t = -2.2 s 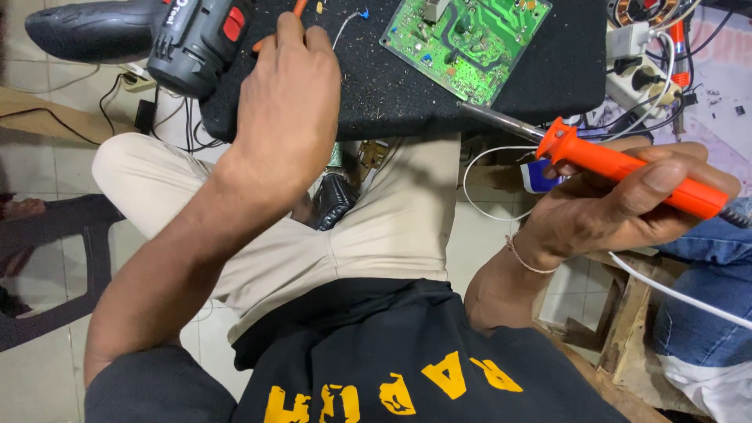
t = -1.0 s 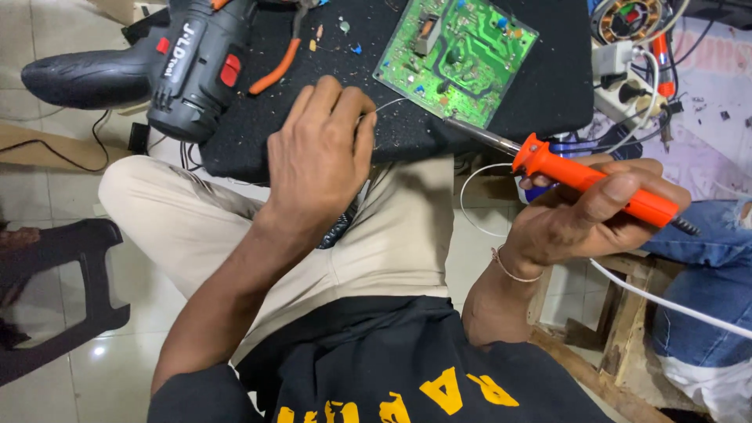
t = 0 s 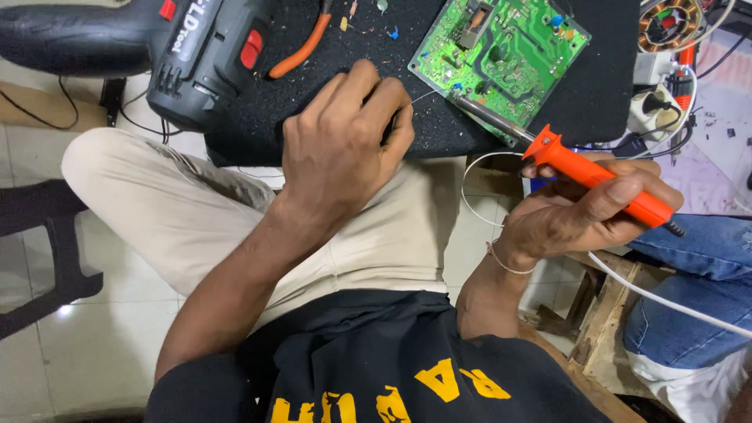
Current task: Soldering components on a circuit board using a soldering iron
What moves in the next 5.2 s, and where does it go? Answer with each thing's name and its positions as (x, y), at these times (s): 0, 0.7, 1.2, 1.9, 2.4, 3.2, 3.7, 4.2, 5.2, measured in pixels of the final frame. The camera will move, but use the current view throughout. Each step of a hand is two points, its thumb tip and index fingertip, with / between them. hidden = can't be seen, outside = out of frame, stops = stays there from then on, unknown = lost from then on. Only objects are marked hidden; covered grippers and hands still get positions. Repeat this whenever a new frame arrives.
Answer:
orange soldering iron: (565, 160) (558, 157) (562, 161) (559, 160) (554, 158) (548, 160) (552, 161) stops
right hand: (638, 181)/(621, 187) (626, 178)/(615, 183) (631, 186)/(617, 189) (626, 184)/(612, 189) (621, 183)/(609, 183) (612, 183)/(600, 179) (617, 183)/(603, 184) stops

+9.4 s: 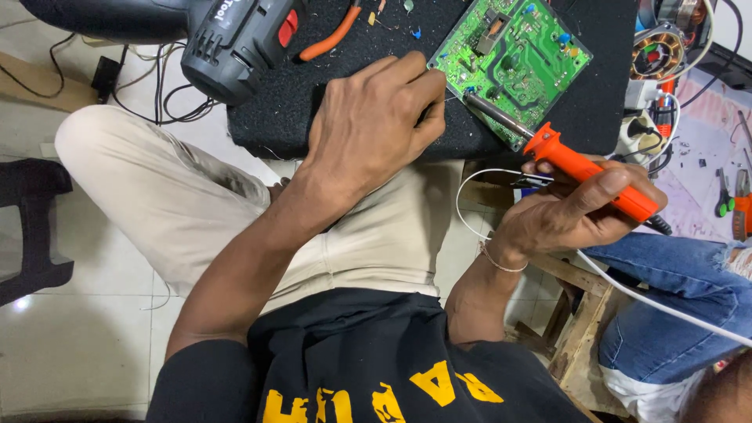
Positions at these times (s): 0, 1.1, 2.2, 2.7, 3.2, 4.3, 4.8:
left hand: (433, 95)/(424, 103) (439, 90)/(425, 100) (448, 97)/(435, 104) (454, 94)/(440, 98) (456, 99)/(441, 100) (446, 93)/(445, 98) (447, 93)/(448, 95)

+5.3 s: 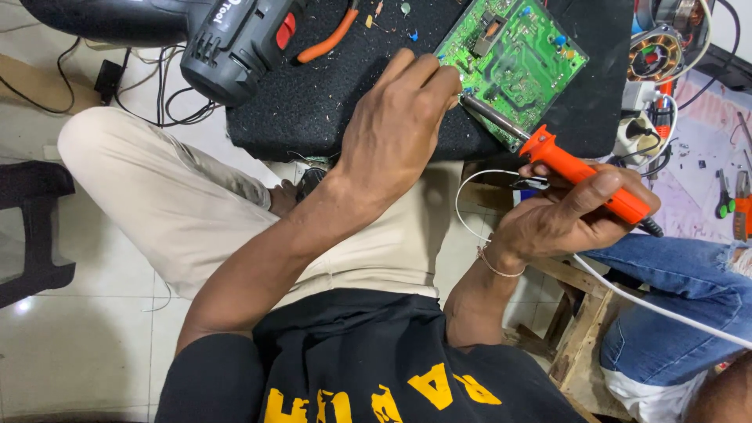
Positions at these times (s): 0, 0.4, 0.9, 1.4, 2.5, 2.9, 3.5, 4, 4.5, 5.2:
orange soldering iron: (556, 160) (560, 160) (559, 162) (554, 158) (557, 147) (574, 161) (559, 158) (559, 157) (557, 158) (554, 155)
left hand: (450, 94)/(448, 98) (448, 94)/(447, 96) (449, 97)/(446, 96) (446, 97)/(445, 96) (432, 96)/(442, 94) stops
right hand: (617, 179)/(605, 180) (619, 181)/(612, 182) (621, 182)/(611, 184) (615, 178)/(605, 178) (617, 166)/(612, 169) (633, 183)/(617, 180) (617, 177)/(611, 176) (618, 176)/(611, 176) (616, 175)/(610, 175) (610, 173)/(606, 174)

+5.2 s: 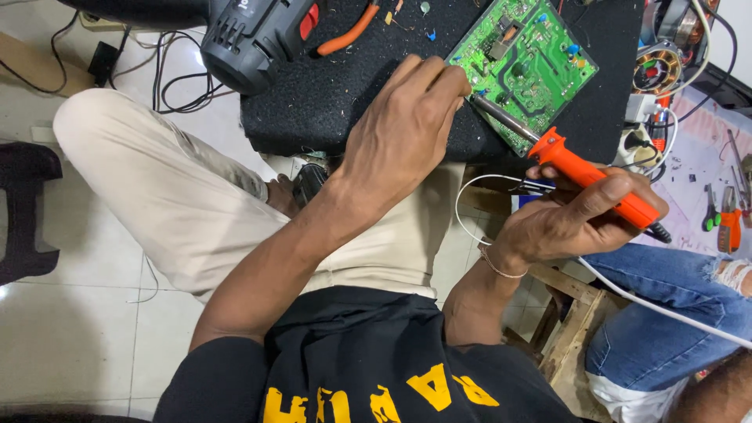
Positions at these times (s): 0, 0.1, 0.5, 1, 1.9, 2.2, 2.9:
orange soldering iron: (565, 161) (568, 162) (574, 167) (574, 164) (611, 156) (605, 160) (725, 78)
left hand: (453, 97)/(460, 100) (453, 95)/(459, 98) (453, 94)/(458, 97) (454, 95)/(459, 97) (463, 79)/(470, 68) (462, 89)/(474, 82) (469, 90)/(480, 84)
right hand: (623, 181)/(615, 182) (627, 183)/(616, 185) (635, 189)/(620, 188) (635, 188)/(619, 187) (645, 188)/(626, 154) (636, 190)/(621, 160) outside/(748, 77)

